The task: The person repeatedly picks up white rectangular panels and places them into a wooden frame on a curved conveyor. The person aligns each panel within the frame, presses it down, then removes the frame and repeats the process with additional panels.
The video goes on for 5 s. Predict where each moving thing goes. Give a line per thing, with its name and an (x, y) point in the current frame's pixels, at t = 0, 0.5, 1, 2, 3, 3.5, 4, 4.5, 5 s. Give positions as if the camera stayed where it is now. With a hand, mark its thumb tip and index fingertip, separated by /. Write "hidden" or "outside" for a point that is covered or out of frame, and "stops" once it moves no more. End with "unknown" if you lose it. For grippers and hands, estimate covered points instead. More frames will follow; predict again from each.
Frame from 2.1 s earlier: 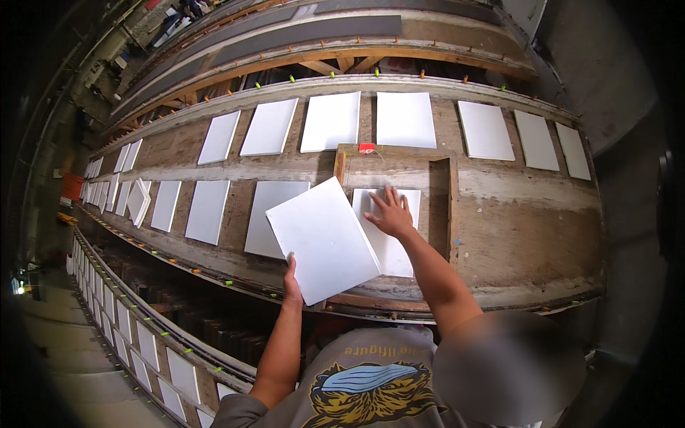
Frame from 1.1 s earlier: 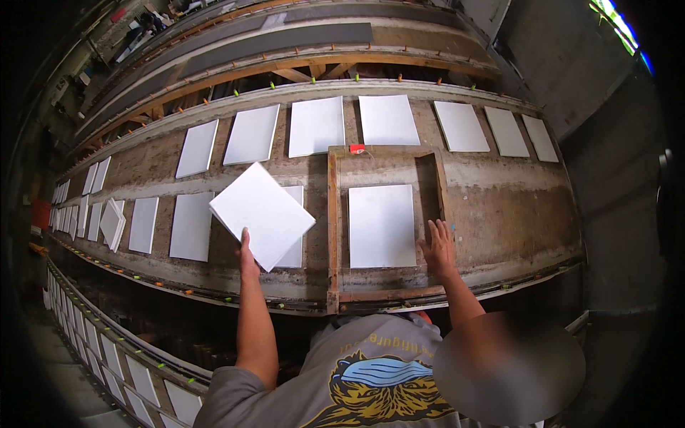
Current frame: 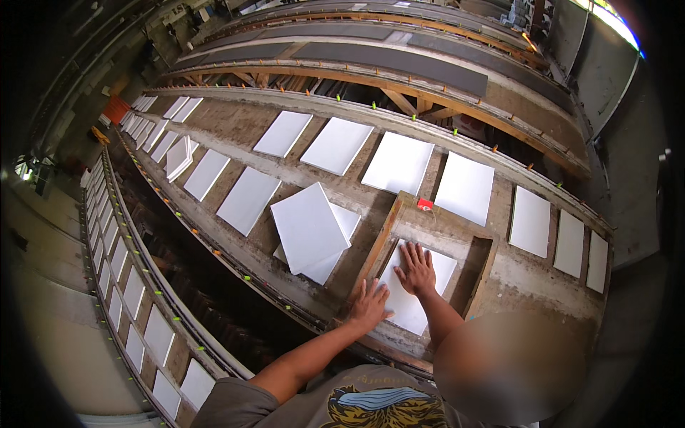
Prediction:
wooden frame with red tag: (420, 280) (420, 280) (420, 280) (420, 280) (426, 273) (486, 291) (494, 306) (498, 303) (496, 314)
left hand: (391, 313)/(387, 291) (388, 316)/(386, 291) (388, 314)/(385, 290) (385, 312)/(384, 286) (366, 265)/(353, 265) (438, 294)/(423, 293) (454, 310)/(437, 308) (455, 306)/(438, 301) (453, 311)/(438, 308)
right hand: (396, 268)/(405, 245) (411, 273)/(424, 248) (400, 283)/(413, 256) (399, 295)/(404, 273) (467, 312)/(480, 308) (521, 325)/(530, 319) (527, 340)/(535, 331) (530, 330)/(538, 324) (525, 339)/(535, 332)

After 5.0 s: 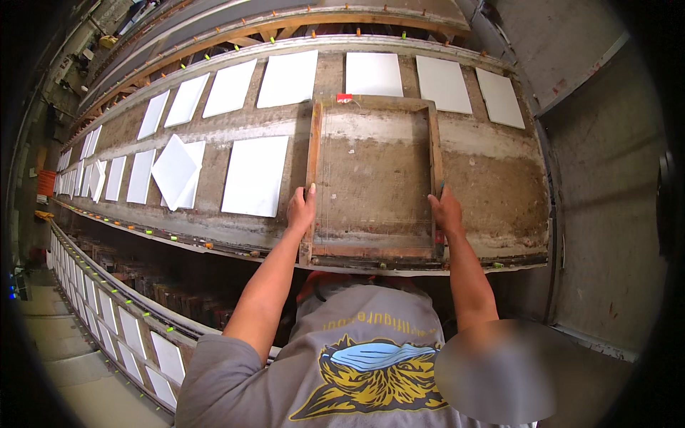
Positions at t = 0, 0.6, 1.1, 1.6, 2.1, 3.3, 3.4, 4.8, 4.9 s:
stack of white panels: (175, 171) (175, 171) (175, 171) (174, 171) (179, 171) (334, 214) (339, 216) (332, 181) (316, 187)
left hand: (313, 187)/(304, 193) (318, 190)/(312, 198) (256, 188)/(249, 189) (185, 198)/(178, 205) (184, 198)/(189, 204) (304, 174)/(311, 194) (309, 176)/(315, 194) (278, 170)/(302, 173) (268, 171)/(291, 176)
right hand: (431, 197)/(445, 188) (435, 202)/(451, 188) (338, 180)/(352, 154) (206, 183)/(214, 165) (206, 169)/(219, 158) (425, 171)/(446, 157) (426, 174)/(448, 159) (357, 169)/(370, 156) (367, 156)/(377, 147)

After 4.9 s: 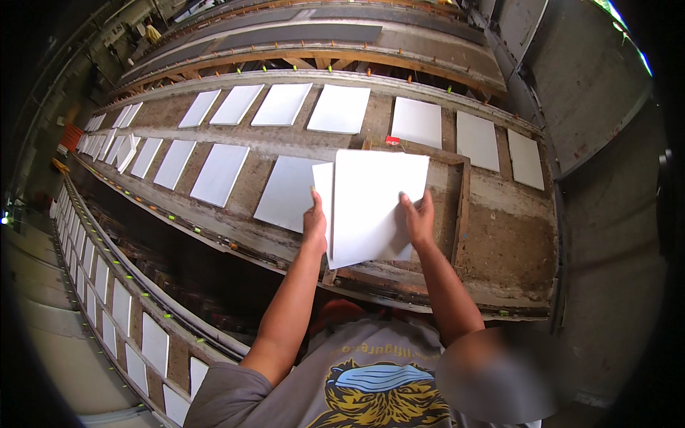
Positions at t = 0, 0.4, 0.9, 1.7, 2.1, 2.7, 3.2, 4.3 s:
stack of white panels: (353, 214) (284, 215) (299, 257) (310, 270) (310, 268) (308, 267) (307, 266) (305, 276)
white rectangular panel: (377, 205) (414, 197) (401, 206) (398, 211) (399, 210) (398, 210) (398, 209) (405, 192)
left hand: (311, 190)/(329, 200) (248, 196)/(265, 203) (307, 246)/(322, 249) (302, 235)/(315, 247) (302, 235)/(321, 252) (301, 235)/(320, 252) (301, 236)/(325, 256) (311, 259)/(321, 265)
right hand: (404, 195)/(413, 188) (439, 190)/(445, 192) (419, 200)/(428, 200) (420, 206)/(436, 201) stops

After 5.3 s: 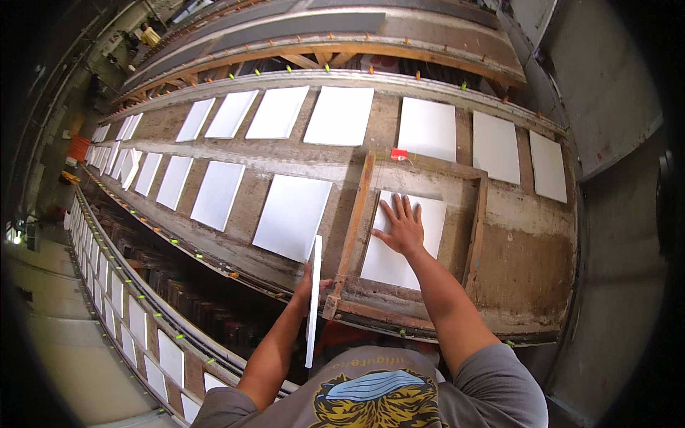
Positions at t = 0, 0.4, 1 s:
stack of white panels: (314, 301) (319, 275) (367, 236)
left hand: (305, 265)/(331, 284) (313, 260)/(313, 252) (310, 226)/(326, 227)
right hand: (374, 231)/(384, 201) (386, 249)/(390, 225) (406, 241)/(405, 229)

